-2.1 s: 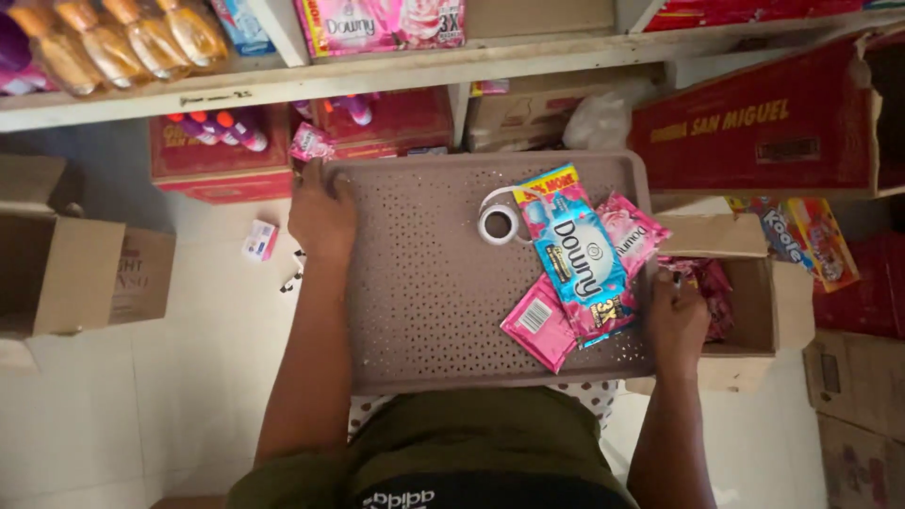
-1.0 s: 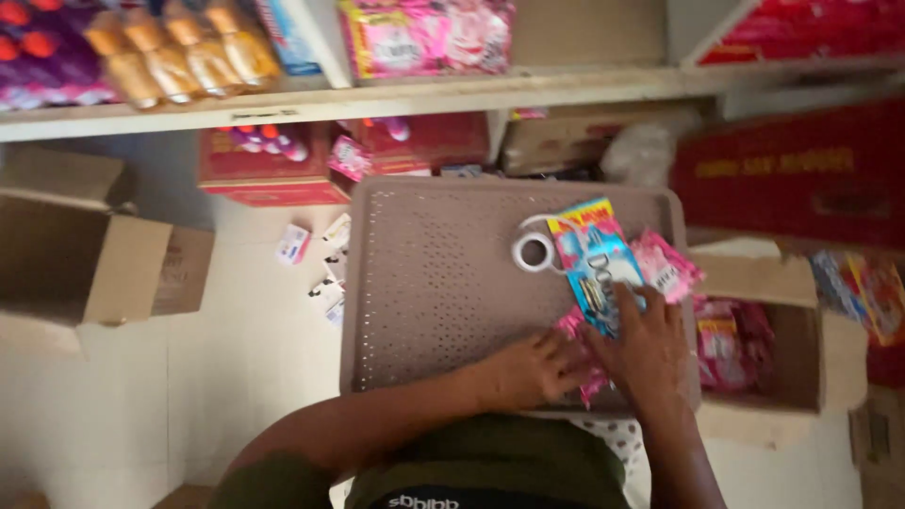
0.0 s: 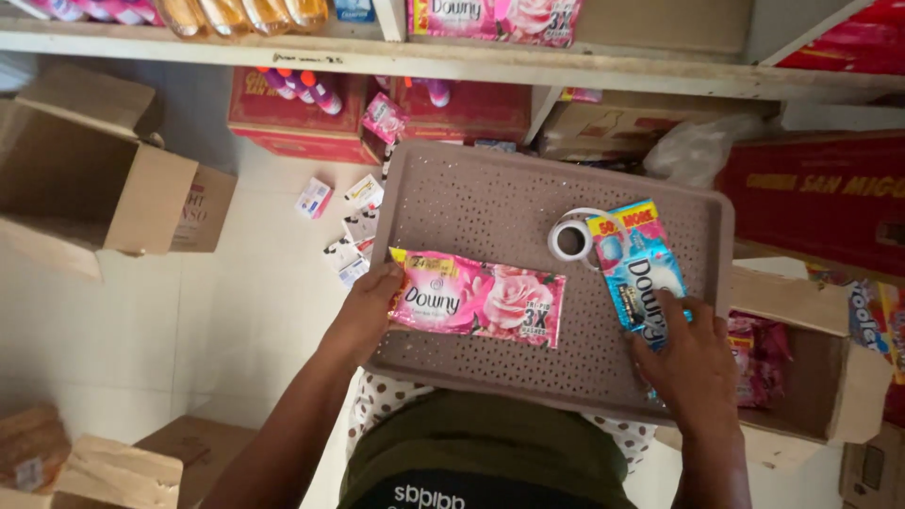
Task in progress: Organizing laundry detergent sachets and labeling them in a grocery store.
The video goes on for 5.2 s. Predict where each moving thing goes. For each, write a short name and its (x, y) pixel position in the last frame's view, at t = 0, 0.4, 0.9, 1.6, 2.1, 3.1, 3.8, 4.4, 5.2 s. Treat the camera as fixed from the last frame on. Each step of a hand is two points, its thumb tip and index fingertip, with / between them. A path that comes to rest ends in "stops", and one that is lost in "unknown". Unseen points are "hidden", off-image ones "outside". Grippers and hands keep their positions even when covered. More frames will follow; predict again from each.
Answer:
pink Downy sachet: (477, 300) (497, 305) (492, 304) (488, 308) (490, 310) stops
blue Downy sachet: (646, 290) (639, 287) (617, 288) stops
white label roll: (570, 240) (570, 240) (570, 240) (570, 240) (570, 240) (578, 239) (615, 234) (616, 243) (618, 256)
clear pen with black cap: hidden hidden hidden hidden hidden (571, 272) (644, 287) (609, 312) (651, 290)
left hand: (398, 273)/(416, 276) (426, 297)/(409, 302) (428, 299)/(398, 270) (426, 281)/(430, 253) (478, 282)/(471, 269) (534, 229)/(546, 222) (594, 244)/(598, 251) (594, 240)/(598, 250) (609, 249)/(610, 257)
right hand: (634, 342)/(662, 293) (634, 342)/(663, 294) (536, 335)/(520, 299) (585, 327)/(584, 308) (584, 347)/(584, 316) (581, 270)/(574, 249) (606, 271)/(615, 253) (599, 264)/(613, 252) (659, 262)/(652, 239)

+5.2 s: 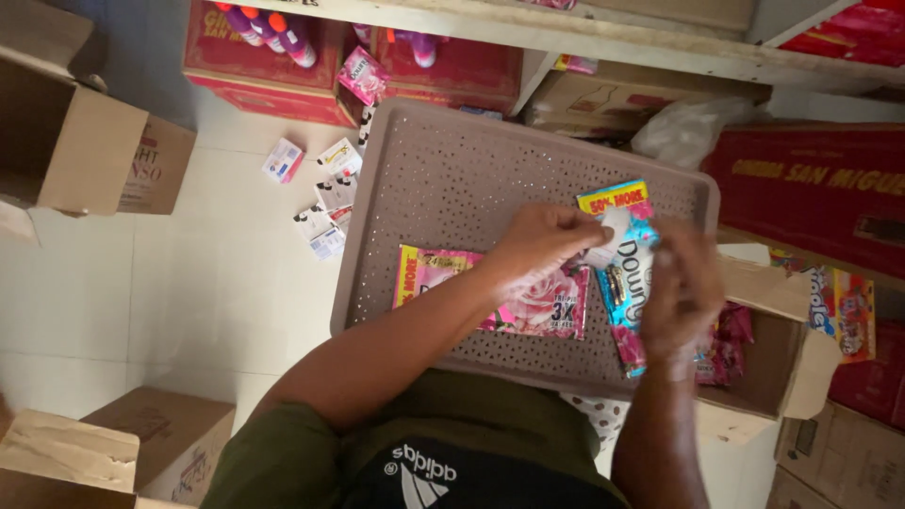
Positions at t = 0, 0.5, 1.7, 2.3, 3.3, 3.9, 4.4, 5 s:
white label roll: (605, 238) (617, 239) (620, 220) (623, 222) (626, 228) (620, 229) stops
clear pen with black cap: (647, 275) (673, 263) (675, 298) (690, 291) (662, 320) (651, 318) (633, 306) (636, 309)
left hand: (607, 232)/(605, 239) (616, 222)/(612, 240) (624, 214)/(625, 232) (622, 264)/(621, 232) (611, 271)/(627, 246) (602, 269)/(621, 244) stops
right hand: (662, 247)/(658, 224) (629, 238)/(617, 217) (632, 254)/(647, 235) (631, 257)/(632, 240) (643, 255)/(657, 245) (633, 258)/(649, 244) (631, 257)/(639, 245) (637, 251)/(643, 242)

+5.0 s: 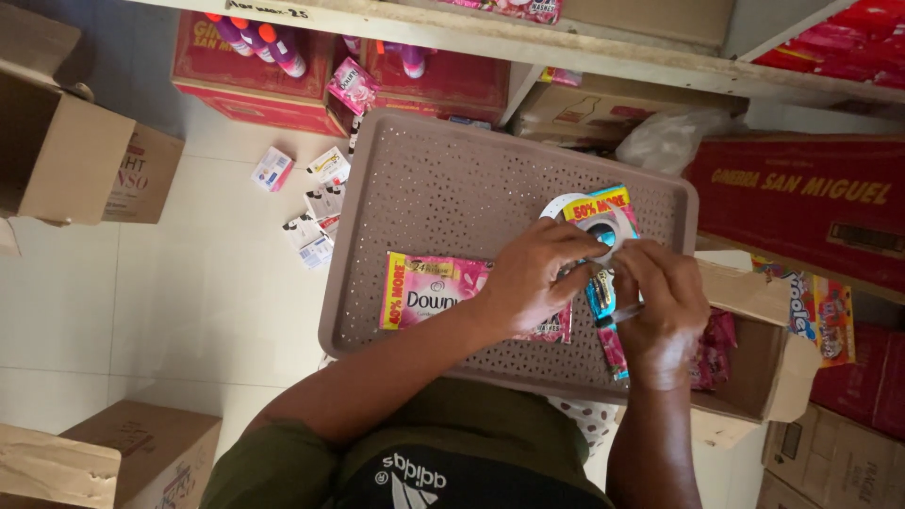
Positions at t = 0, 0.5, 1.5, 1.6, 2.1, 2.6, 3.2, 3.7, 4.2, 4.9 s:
white label roll: (601, 238) (610, 236) (571, 238) (570, 232) (635, 230) (577, 216) (557, 209) stops
clear pen with black cap: (621, 314) (667, 314) (620, 291) (621, 296) (680, 255) (729, 281) (693, 261) (628, 252) (603, 256) (559, 268)
small white label sticker: hidden hidden hidden hidden hidden hidden hidden (561, 254) (539, 233) (506, 275)
left hand: (588, 271)/(601, 250) (602, 267)/(603, 249) (549, 221)/(546, 212) (549, 214)/(550, 204) (610, 206)/(621, 195) (562, 214)/(556, 208) (549, 258)/(565, 218) (549, 256)/(550, 247) (528, 235)/(533, 232) (478, 275)/(472, 234)
right hand: (621, 257)/(626, 248) (666, 258)/(662, 260) (581, 286)/(577, 281) (583, 294)/(580, 291) (644, 267)/(628, 241) (683, 291)/(677, 286) (644, 257)/(635, 248) (576, 249)/(573, 239) (548, 247)/(546, 238) (519, 281)/(513, 280)

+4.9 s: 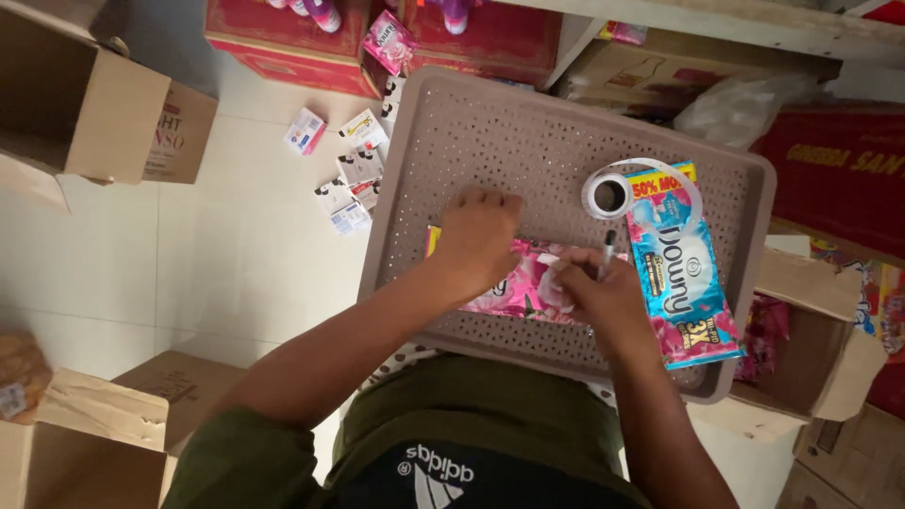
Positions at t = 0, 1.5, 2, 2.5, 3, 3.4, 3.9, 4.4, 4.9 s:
pink Downy sachet: (523, 277) (532, 276) (533, 277) (532, 277) (531, 280) (533, 279) (536, 280) (540, 284) (543, 285)
clear pen with black cap: (607, 254) (588, 248) (590, 242) (578, 233) (576, 233) (574, 230) (578, 233) (583, 262) (624, 316)
left hand: (518, 258)/(513, 214) (531, 261)/(542, 226) (529, 261)/(548, 225) (526, 261)/(554, 206) (526, 265)/(517, 256) (532, 260)/(529, 253) (533, 262)/(529, 254) (530, 267)/(520, 259) (532, 271)/(534, 261)
right hand: (561, 266)/(554, 264) (554, 265)/(549, 267) (558, 260)/(554, 225) (558, 254)/(555, 255) (556, 255)/(552, 253) (551, 259)/(548, 260) (555, 264)/(544, 249) (619, 261)/(593, 257) (581, 265)/(589, 274)

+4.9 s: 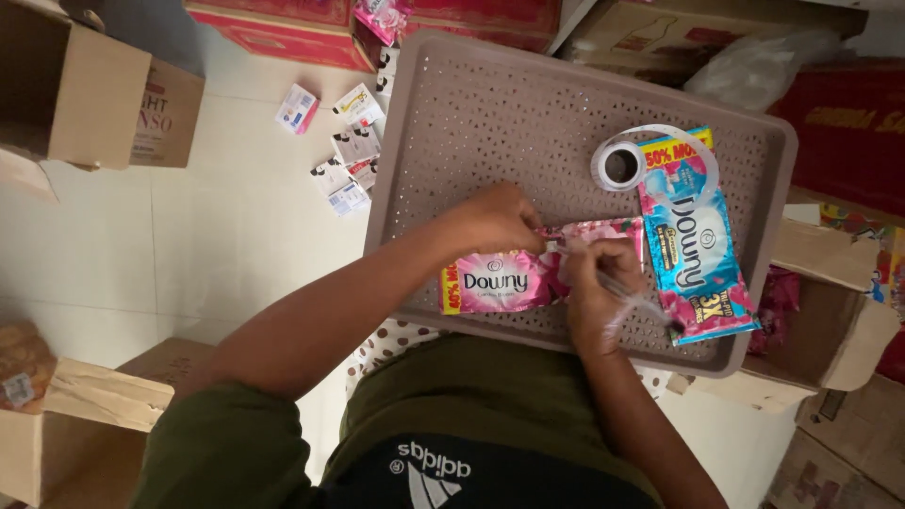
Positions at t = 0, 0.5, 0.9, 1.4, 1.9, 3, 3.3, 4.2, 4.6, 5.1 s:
clear pen with black cap: (628, 297) (589, 313) (559, 325) (561, 315) (580, 297) (587, 281) (580, 295) (577, 274) (605, 237) (570, 210)
left hand: (532, 253)/(533, 243) (551, 248)/(549, 242) (554, 232)/(540, 238) (546, 255)/(548, 248) (555, 234)/(533, 239) (536, 244)/(561, 229) (539, 244)/(563, 230) (564, 270)/(561, 228) (536, 254)/(561, 221) (537, 243)/(542, 201)
right hand: (582, 245)/(590, 254) (675, 279)/(647, 255) (571, 295)/(560, 259) (577, 289)/(572, 253) (582, 262)/(593, 231) (576, 273)/(574, 235) (563, 260)/(571, 244) (566, 260)/(577, 230) (590, 241)/(590, 226) (562, 244)/(562, 237)

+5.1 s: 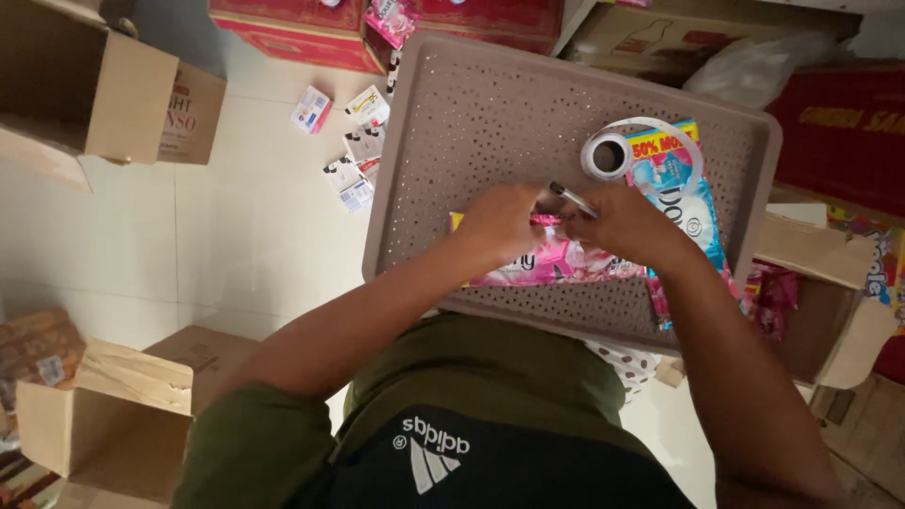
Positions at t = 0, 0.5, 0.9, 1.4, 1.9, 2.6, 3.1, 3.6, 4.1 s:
clear pen with black cap: (575, 201) (579, 199) (582, 198) (570, 204) (583, 195) (710, 258) (645, 272) (641, 265) (652, 273)
left hand: (542, 232)/(547, 191) (542, 230)/(537, 221) (548, 222)/(535, 222) (548, 235)/(543, 223) (544, 230)/(539, 222) (550, 218)/(546, 217) (545, 233)/(549, 222) (547, 229)/(553, 220) (558, 221)/(543, 221)
right hand: (567, 234)/(567, 227) (564, 229)/(561, 224) (565, 227)/(561, 224) (565, 226)/(549, 216) (567, 225)/(564, 217) (691, 222)/(644, 222) (591, 223)/(601, 239) (586, 215)/(594, 233) (600, 223)/(607, 238)

